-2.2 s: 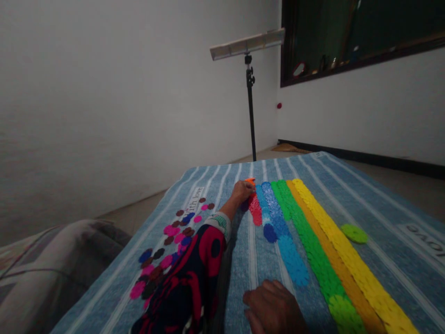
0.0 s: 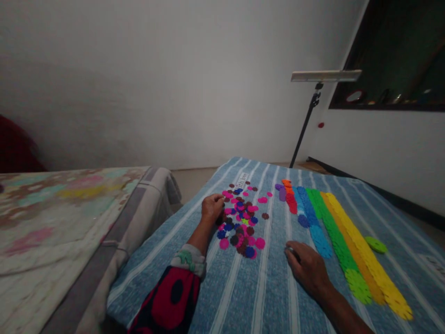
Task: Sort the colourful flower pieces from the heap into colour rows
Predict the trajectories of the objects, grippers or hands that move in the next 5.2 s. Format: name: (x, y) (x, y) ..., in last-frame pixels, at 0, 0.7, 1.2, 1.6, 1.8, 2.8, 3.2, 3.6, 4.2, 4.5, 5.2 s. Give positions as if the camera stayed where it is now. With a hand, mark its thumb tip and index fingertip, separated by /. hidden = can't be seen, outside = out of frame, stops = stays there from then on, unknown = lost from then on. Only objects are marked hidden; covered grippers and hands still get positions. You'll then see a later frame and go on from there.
coral-red flower piece: (260, 243) (260, 243) (260, 243) (269, 223) (269, 224) (266, 222) (267, 224) (274, 229) (274, 230) (274, 230) (272, 233)
dark blue flower piece: (254, 220) (254, 220) (254, 220) hidden hidden hidden hidden hidden (268, 236) (266, 237) (274, 228)
left hand: (223, 199)/(226, 199) (222, 204)/(225, 204) (260, 228)/(257, 217) (276, 249)/(273, 231) (277, 250)/(273, 230) (273, 247)/(270, 227) (272, 246)/(271, 230) (273, 247)/(277, 238) (267, 238)/(264, 236) (267, 241)/(266, 240) (262, 226)/(264, 230)
right hand: (290, 251)/(285, 247) (290, 250)/(286, 245) (290, 248)/(287, 244) (290, 248)/(287, 245) (290, 248)/(287, 245) (290, 255)/(288, 250) (288, 263)/(283, 265) (288, 261)/(285, 267) (289, 258)/(285, 263) (289, 259)/(286, 265) (273, 260)/(268, 246)

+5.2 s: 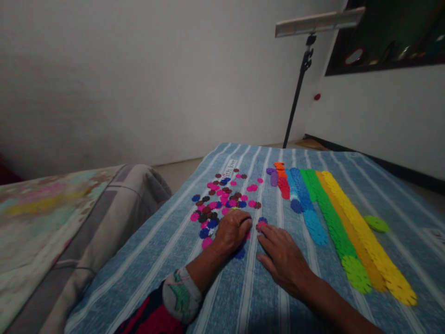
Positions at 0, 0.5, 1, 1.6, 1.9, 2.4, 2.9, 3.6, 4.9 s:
coral-red flower piece: (261, 226) (258, 235) (257, 241) (256, 240) (256, 240) (256, 243) (256, 242) (256, 243) (262, 249)
dark blue flower piece: (263, 221) (263, 221) (263, 221) (263, 221) (264, 221) (263, 221) (242, 204) hidden (299, 205)
dark blue flower piece: (242, 204) (242, 204) (242, 204) (242, 204) (242, 204) (242, 204) (242, 206) hidden (298, 204)
left hand: (249, 221)/(251, 224) (249, 215)/(251, 222) (243, 216)/(244, 223) (261, 216)/(259, 224) (262, 219)/(259, 223) (261, 222)/(260, 220) (240, 201)/(242, 201) (244, 205)/(241, 205) (294, 208)/(296, 207)
right hand: (262, 256)/(256, 241) (260, 261)/(255, 243) (258, 265)/(253, 248) (254, 269)/(252, 247) (254, 269)/(252, 247) (257, 268)/(252, 249) (258, 268)/(252, 249) (257, 268)/(252, 249) (267, 247)/(268, 255)

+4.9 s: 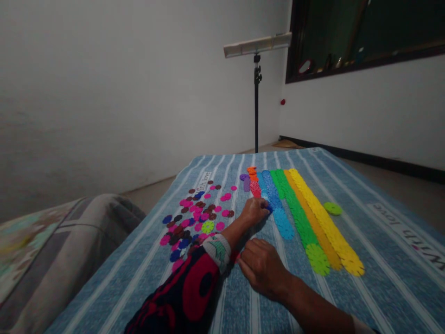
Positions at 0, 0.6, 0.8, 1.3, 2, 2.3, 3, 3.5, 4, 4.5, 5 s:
dark blue flower piece: (167, 219) (167, 219) (167, 219) (167, 219) (167, 219) (167, 219) (167, 223) (167, 225) (171, 226) (171, 224) (176, 222)
left hand: (268, 212)/(270, 210) (260, 215)/(262, 212) (234, 217)/(237, 218) (184, 225)/(189, 227) (193, 227)/(194, 227) (194, 228)/(193, 226) (183, 219)/(183, 222) (163, 220)/(165, 223) (172, 224)/(170, 225) (173, 227)/(171, 225) (177, 224)/(174, 224)
right hand: (240, 258)/(243, 267) (242, 261)/(243, 271) (242, 262)/(245, 273) (244, 265)/(247, 276) stops

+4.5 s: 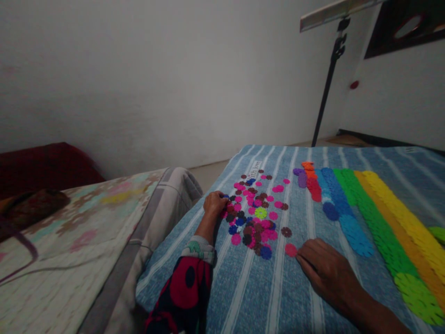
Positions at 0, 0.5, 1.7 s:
dark blue flower piece: (226, 197) (231, 196) (256, 199)
left hand: (226, 199)/(225, 197) (230, 198)/(228, 197) (255, 201)/(253, 201)

